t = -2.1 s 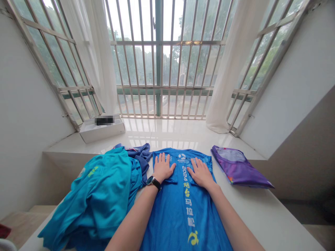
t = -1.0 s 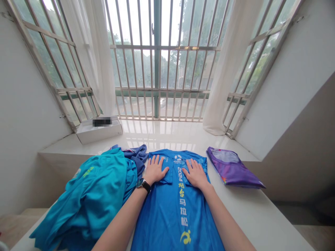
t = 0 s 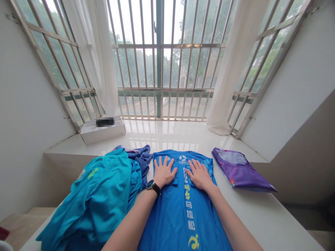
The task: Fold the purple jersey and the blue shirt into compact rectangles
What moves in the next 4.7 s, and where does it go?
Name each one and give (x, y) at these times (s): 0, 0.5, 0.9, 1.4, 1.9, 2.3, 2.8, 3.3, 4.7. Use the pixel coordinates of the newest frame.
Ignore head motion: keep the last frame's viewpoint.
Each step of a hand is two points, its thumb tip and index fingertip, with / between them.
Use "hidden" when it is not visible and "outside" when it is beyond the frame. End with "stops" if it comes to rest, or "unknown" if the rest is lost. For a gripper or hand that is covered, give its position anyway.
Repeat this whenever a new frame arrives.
blue printed shirt: (184, 206) (183, 202) (183, 202) (184, 202) (184, 202) (183, 202) (183, 202) (184, 204) (188, 236)

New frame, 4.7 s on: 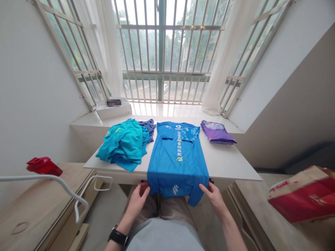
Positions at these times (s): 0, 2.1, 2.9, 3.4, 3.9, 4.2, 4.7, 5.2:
blue printed shirt: (178, 159) (180, 170) (179, 155) stops
left hand: (150, 187)/(148, 185) (148, 188)/(148, 191) (164, 144)/(162, 143) (159, 144)/(161, 142) (157, 144)/(159, 142) (167, 153)/(167, 145) (168, 156)/(166, 145) (163, 154)/(159, 144)
right hand: (201, 184)/(199, 180) (221, 196)/(219, 197) (197, 151)/(198, 150) (199, 150)/(197, 147) (200, 148)/(199, 147) (192, 155)/(194, 149) (189, 155)/(193, 146) (189, 158)/(191, 149)

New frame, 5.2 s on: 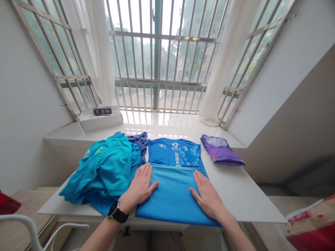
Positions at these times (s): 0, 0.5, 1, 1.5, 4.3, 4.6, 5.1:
blue printed shirt: (176, 179) (177, 180) (175, 178) (176, 177) (176, 192) (178, 177) (174, 172)
left hand: (157, 182)/(152, 167) (160, 191)/(161, 173) (163, 206)/(164, 182) (161, 203)/(162, 181) (137, 202)/(140, 201) (153, 153)/(154, 156) (150, 153)/(149, 156)

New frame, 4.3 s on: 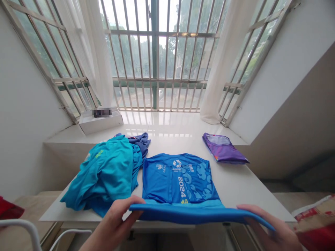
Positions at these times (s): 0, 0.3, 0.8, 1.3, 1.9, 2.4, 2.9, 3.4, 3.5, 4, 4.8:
blue printed shirt: (181, 195) (182, 178) (178, 173) (177, 173) (179, 172) (183, 172) (175, 166) (175, 166) (174, 165) (170, 161) (169, 158)
left hand: (141, 208)/(144, 206) (155, 155)/(157, 158) (152, 154)/(151, 157) (151, 155)/(152, 148) (176, 179)/(177, 169) (179, 187)/(183, 172) (173, 175)/(174, 161) (178, 184)/(180, 167) (177, 182)/(179, 165) (178, 181)/(176, 163) (165, 189)/(168, 166)
right hand: (242, 209)/(236, 202) (207, 160)/(204, 159) (196, 154)/(198, 158) (196, 154)/(197, 153) (189, 163)/(191, 157) (188, 161)/(191, 158) (180, 153)/(181, 147) (184, 150)/(191, 144) (185, 150)/(190, 143) (177, 158)/(180, 149) (178, 173)/(178, 162)

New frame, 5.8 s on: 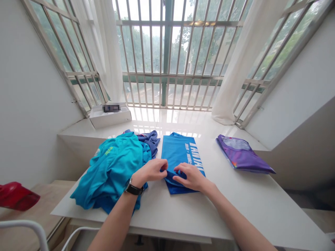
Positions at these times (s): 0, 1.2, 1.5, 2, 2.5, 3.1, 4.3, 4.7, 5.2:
left hand: (165, 173)/(166, 172) (173, 174)/(174, 165) (171, 162)/(169, 161) (182, 197)/(180, 190) (183, 187)/(179, 189) (181, 176)/(179, 178) (163, 159)/(166, 156) (180, 176)/(179, 173) (179, 187)/(179, 173)
right hand: (175, 177)/(175, 172) (180, 172)/(178, 172) (176, 177)/(176, 161) (182, 162)/(184, 166) (185, 159)/(186, 162) (185, 159)/(186, 162) (177, 181)/(174, 182) (183, 170)/(180, 172) (192, 167)/(194, 173)

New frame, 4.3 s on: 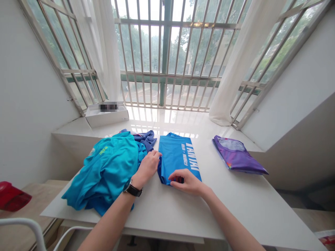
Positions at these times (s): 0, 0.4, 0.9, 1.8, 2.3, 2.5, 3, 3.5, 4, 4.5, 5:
blue printed shirt: (177, 158) (177, 159) (178, 161) (190, 176) (191, 176) (191, 181) (178, 170) (179, 164) stops
left hand: (158, 159)/(162, 157) (174, 177)/(174, 174) (174, 188)/(174, 174) (181, 171)/(178, 157) (183, 166)/(177, 163) (186, 164)/(179, 161) (183, 159)/(182, 150) (183, 190)/(182, 184) (178, 193)/(179, 189) (176, 178)/(176, 180) (181, 190)/(184, 176)
right hand: (172, 182)/(169, 182) (178, 170)/(176, 173) (187, 168)/(189, 174) (196, 165)/(197, 167) (200, 166)/(201, 168) (200, 170)/(204, 177) (187, 172)/(186, 176) (188, 167)/(185, 168) (191, 170)/(189, 173) (191, 181)/(190, 178) (192, 175)/(190, 175)

